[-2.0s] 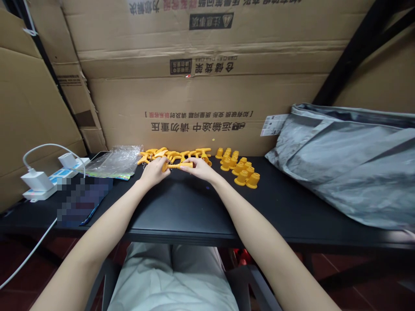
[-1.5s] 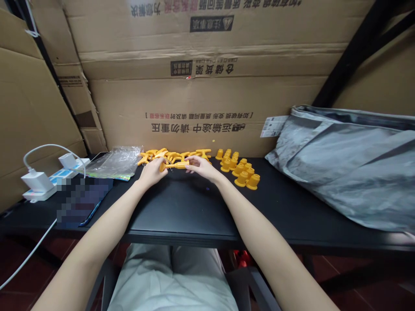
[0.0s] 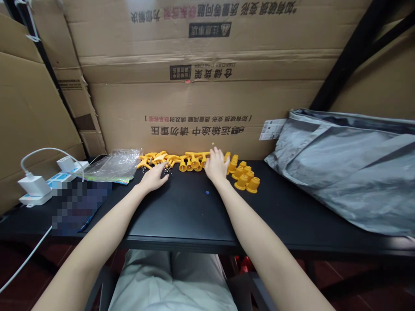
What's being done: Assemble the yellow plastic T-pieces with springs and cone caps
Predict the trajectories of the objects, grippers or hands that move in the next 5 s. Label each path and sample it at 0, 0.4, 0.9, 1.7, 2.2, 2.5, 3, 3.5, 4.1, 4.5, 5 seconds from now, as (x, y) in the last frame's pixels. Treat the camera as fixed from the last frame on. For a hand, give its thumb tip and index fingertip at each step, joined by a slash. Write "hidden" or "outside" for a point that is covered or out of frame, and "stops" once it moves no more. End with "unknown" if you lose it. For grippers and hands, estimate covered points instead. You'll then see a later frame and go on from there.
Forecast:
yellow T-piece with metal spiral: hidden hidden hidden (143, 161) (144, 160) (146, 160) (145, 160) (151, 153) (154, 153) (154, 157) (158, 160)
yellow cone cap: hidden hidden (197, 175) (188, 173) (188, 171) (188, 171) (188, 171) (187, 171) (187, 169) stops
left hand: (167, 175)/(169, 163) (167, 175)/(168, 163) (157, 170)/(163, 167) (142, 168)/(143, 160) (141, 166)/(148, 161) (145, 165)/(149, 162) (141, 168)/(144, 168) (150, 157)/(153, 159) (156, 157)/(158, 152) (159, 160)/(158, 155) (161, 165)/(164, 157)
right hand: (208, 161)/(209, 151) (214, 166)/(215, 163) (195, 179)/(195, 174) (186, 177)/(188, 175) (186, 176)/(188, 175) (186, 176)/(188, 175) (186, 176)/(188, 174) (186, 176)/(187, 175) (186, 173)/(186, 169) (184, 173)/(183, 168) (191, 169)/(186, 163)

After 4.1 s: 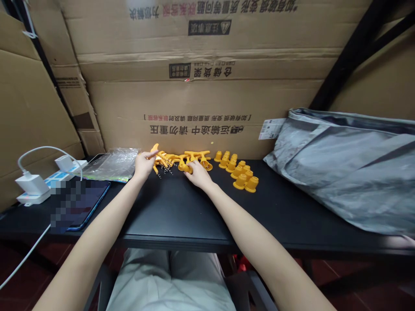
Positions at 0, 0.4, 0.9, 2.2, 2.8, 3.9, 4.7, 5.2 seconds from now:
yellow T-piece with metal spiral: (153, 152) (153, 156) (157, 159) (163, 163) stops
left hand: (155, 155)/(158, 151) (158, 159)/(158, 154) (160, 164)/(164, 155) (161, 167)/(162, 161) stops
right hand: (185, 172)/(185, 168) (183, 172)/(182, 167) (190, 168)/(186, 162) (184, 164)/(183, 159) (182, 165)/(185, 161) (182, 160)/(185, 163) (184, 158)/(189, 170) (183, 163)/(185, 161)

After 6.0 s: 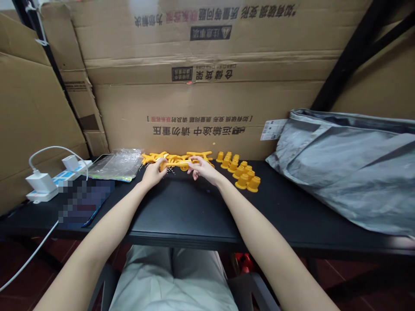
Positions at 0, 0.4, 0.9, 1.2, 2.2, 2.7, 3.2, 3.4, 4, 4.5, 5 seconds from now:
right hand: (185, 162)/(188, 161) (186, 157)/(192, 168) (186, 160)/(189, 163) (188, 155)/(192, 168) (186, 169)/(188, 160) (189, 169)/(186, 160) (185, 169)/(185, 163) (184, 166)/(188, 167) (185, 166)/(186, 162) (185, 166)/(186, 162) (186, 159)/(190, 169)

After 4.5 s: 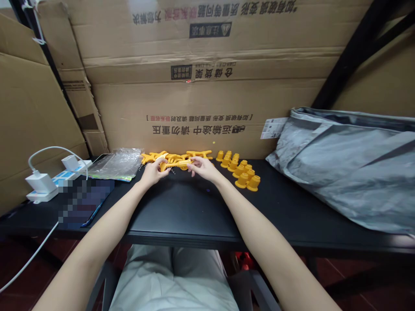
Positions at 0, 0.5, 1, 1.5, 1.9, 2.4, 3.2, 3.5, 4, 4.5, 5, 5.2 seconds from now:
yellow T-piece with metal spiral: (167, 165) (166, 165) (166, 165) (166, 164) (167, 164) (167, 165) (168, 164) (168, 163) (192, 146) (189, 153) stops
yellow cone cap: (184, 163) (184, 164) (183, 163) (183, 163) (184, 163) (184, 164) (185, 163) (185, 162) (201, 155) (200, 159) (198, 163) (198, 163)
right hand: (184, 165)/(186, 161) (185, 158)/(190, 169) (184, 165)/(184, 159) (186, 164)/(188, 162) (186, 160)/(191, 167) (185, 156)/(189, 167) (187, 157)/(189, 164) (187, 157)/(190, 163) (196, 157)/(201, 153) (190, 166)/(189, 158) (202, 158)/(205, 149) (222, 161)/(227, 156)

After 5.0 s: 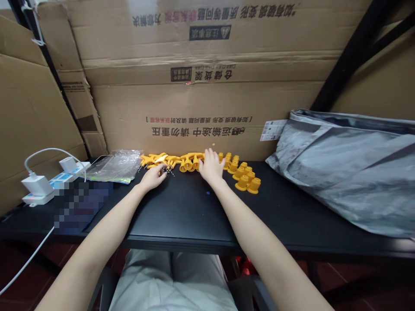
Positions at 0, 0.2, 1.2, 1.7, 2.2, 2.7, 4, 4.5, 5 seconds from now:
yellow T-piece with metal spiral: hidden hidden (155, 169) (157, 172) (162, 175) (166, 173) (171, 170) stops
yellow cone cap: (242, 184) (235, 183) (211, 181) (196, 177) (191, 176) (189, 174) (184, 170) stops
left hand: (166, 173)/(168, 168) (166, 173)/(169, 168) (152, 172)/(158, 166) (156, 174)/(158, 171) (161, 175)/(159, 174) (165, 174)/(164, 172) (168, 172)/(166, 168) stops
right hand: (201, 160)/(204, 151) (222, 163)/(227, 158) (207, 180)/(206, 174) (194, 184)/(195, 177) (189, 180)/(190, 176) (195, 176)/(191, 174) (186, 173)/(177, 165) (183, 175)/(180, 169) (182, 173)/(181, 167)

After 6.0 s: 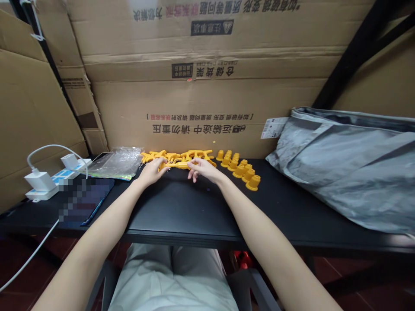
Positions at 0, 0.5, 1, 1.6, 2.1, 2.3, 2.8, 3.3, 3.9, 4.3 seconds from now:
yellow T-piece with metal spiral: (169, 165) (169, 165) (170, 165) (170, 165) (170, 165) (170, 165) (170, 165) (170, 165) (186, 143) (192, 145)
yellow cone cap: (184, 165) (184, 164) (183, 164) (183, 164) (184, 164) (183, 164) (183, 164) (182, 165) (201, 151) (200, 155)
left hand: (168, 168)/(167, 164) (168, 167)/(166, 164) (168, 164)/(166, 164) (166, 163)/(167, 165) (165, 162)/(167, 165) (167, 164)/(167, 166) (167, 165)/(166, 165) (168, 165)/(167, 165) (167, 162)/(164, 152) (169, 165)/(169, 160)
right hand: (184, 163)/(189, 166) (184, 166)/(186, 161) (185, 163)/(187, 163) (185, 166)/(185, 161) (185, 169)/(187, 163) (184, 169)/(187, 163) (183, 168)/(187, 163) (183, 167)/(187, 164) (195, 154)/(201, 149) (200, 160)/(197, 152)

